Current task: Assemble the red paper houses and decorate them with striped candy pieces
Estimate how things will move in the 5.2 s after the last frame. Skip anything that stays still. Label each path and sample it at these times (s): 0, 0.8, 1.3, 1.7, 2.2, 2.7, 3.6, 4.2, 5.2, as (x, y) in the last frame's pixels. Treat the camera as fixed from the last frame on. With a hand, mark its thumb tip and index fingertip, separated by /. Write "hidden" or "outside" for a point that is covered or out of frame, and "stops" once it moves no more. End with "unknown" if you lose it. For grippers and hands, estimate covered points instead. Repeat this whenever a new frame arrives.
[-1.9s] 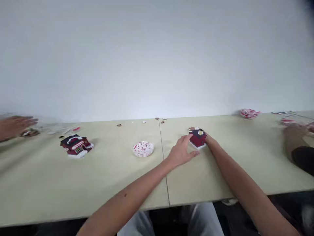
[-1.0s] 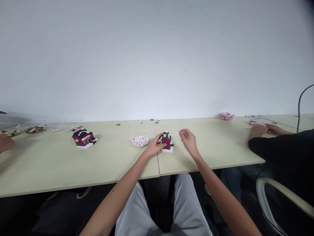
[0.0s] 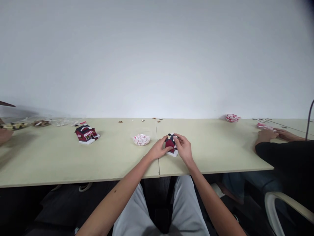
left hand: (173, 148)/(171, 138) (174, 151)/(172, 139) (151, 130)/(152, 130) (149, 136)/(149, 135) (167, 148)/(168, 147) (170, 150)/(170, 148) (170, 150)/(171, 148) (171, 149)/(170, 148) (171, 148)/(168, 146)
right hand: (175, 138)/(173, 135) (176, 143)/(175, 135) (173, 149)/(176, 135) stops

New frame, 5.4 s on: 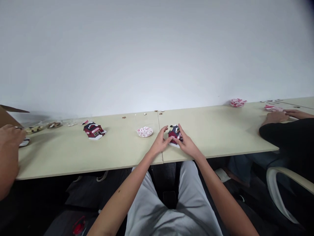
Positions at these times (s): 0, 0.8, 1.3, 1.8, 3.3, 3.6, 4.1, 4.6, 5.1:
red paper house: (175, 134) (171, 138) stops
left hand: (172, 137)/(168, 127) (176, 143)/(172, 128) (176, 142)/(174, 131) (175, 143)/(173, 129) (175, 142)/(173, 130) (175, 142)/(173, 130) (175, 141)/(173, 130) (175, 142)/(171, 128) (175, 141)/(171, 127)
right hand: (175, 139)/(179, 124) (176, 140)/(172, 133) stops

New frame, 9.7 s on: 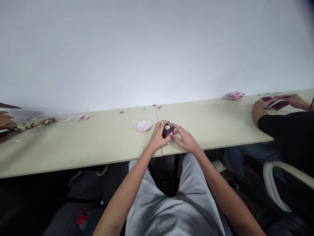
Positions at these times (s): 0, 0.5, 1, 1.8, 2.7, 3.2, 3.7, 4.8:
red paper house: (168, 131) (168, 131) (168, 131) (168, 131) (168, 132) (136, 138) (95, 130) (80, 124)
red paper house: (276, 103) (276, 103) (276, 103) (276, 103) (276, 103) (276, 103) (188, 110) (178, 119)
red and white striped candy piece: (172, 133) (171, 133) (171, 133) (171, 133) (171, 134) (140, 139) hidden hidden
left hand: (170, 135)/(170, 123) (169, 135)/(170, 123) (170, 135)/(170, 123) (170, 134)/(170, 123) (172, 133)/(170, 123) (138, 140)/(136, 129) (100, 120)/(94, 115) (145, 122)/(145, 122)
right hand: (173, 136)/(171, 124) (173, 136)/(171, 124) (173, 136)/(172, 124) (172, 135)/(173, 133) (172, 137)/(172, 134) (186, 119)/(186, 116) (188, 112)/(194, 104) (177, 121)/(179, 113)

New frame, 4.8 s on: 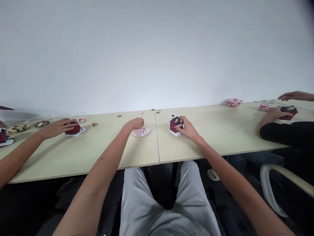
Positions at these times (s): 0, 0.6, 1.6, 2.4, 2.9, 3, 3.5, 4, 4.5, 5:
red paper house: (176, 126) (176, 135) stops
red and white striped candy piece: hidden hidden hidden hidden (164, 130) (166, 131) (169, 137) stops
left hand: (143, 128)/(143, 128) (146, 122)/(145, 122) (145, 123)/(140, 128) (140, 122)/(140, 123) (168, 131)/(166, 131) (168, 133)/(168, 132) (170, 136)/(169, 136) (171, 136)/(170, 136) (171, 137)/(170, 137) (171, 137)/(169, 139)
right hand: (176, 127)/(178, 118) (177, 137)/(176, 121) (175, 136)/(174, 123) (175, 135)/(174, 123) (175, 135)/(177, 122) (175, 136)/(179, 121) (174, 138)/(178, 124) (173, 139)/(176, 125) stops

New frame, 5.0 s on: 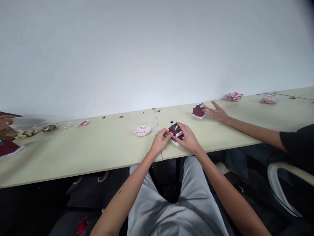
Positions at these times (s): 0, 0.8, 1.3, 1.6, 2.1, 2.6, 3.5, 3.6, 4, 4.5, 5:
red paper house: (176, 132) (175, 136) (174, 137) (173, 138) (149, 147) (93, 137) (78, 134) stops
red paper house: (199, 111) (199, 111) (199, 111) (199, 111) (199, 111) (193, 112) (179, 127) (178, 129) (172, 134) stops
red and white striped candy piece: (172, 134) (173, 138) (173, 140) (173, 140) (150, 148) (92, 138) (76, 135) stops
red and white striped candy piece: hidden hidden hidden hidden hidden hidden hidden hidden (155, 124) (162, 137) (163, 135)
left hand: (172, 134)/(171, 136) (176, 138)/(171, 126) (176, 141)/(173, 125) (178, 143)/(176, 126) (154, 150)/(151, 136) (95, 134)/(83, 126) (144, 131)/(146, 130) (145, 130)/(145, 129) (156, 124)/(156, 126) (165, 137)/(165, 137) (164, 136)/(163, 136)
right hand: (174, 137)/(176, 122) (176, 139)/(177, 123) (177, 140)/(175, 124) (177, 140)/(175, 123) (185, 122)/(190, 112) (193, 115)/(203, 106) (179, 129)/(184, 119) (179, 131)/(183, 120) (172, 137)/(175, 125) stops

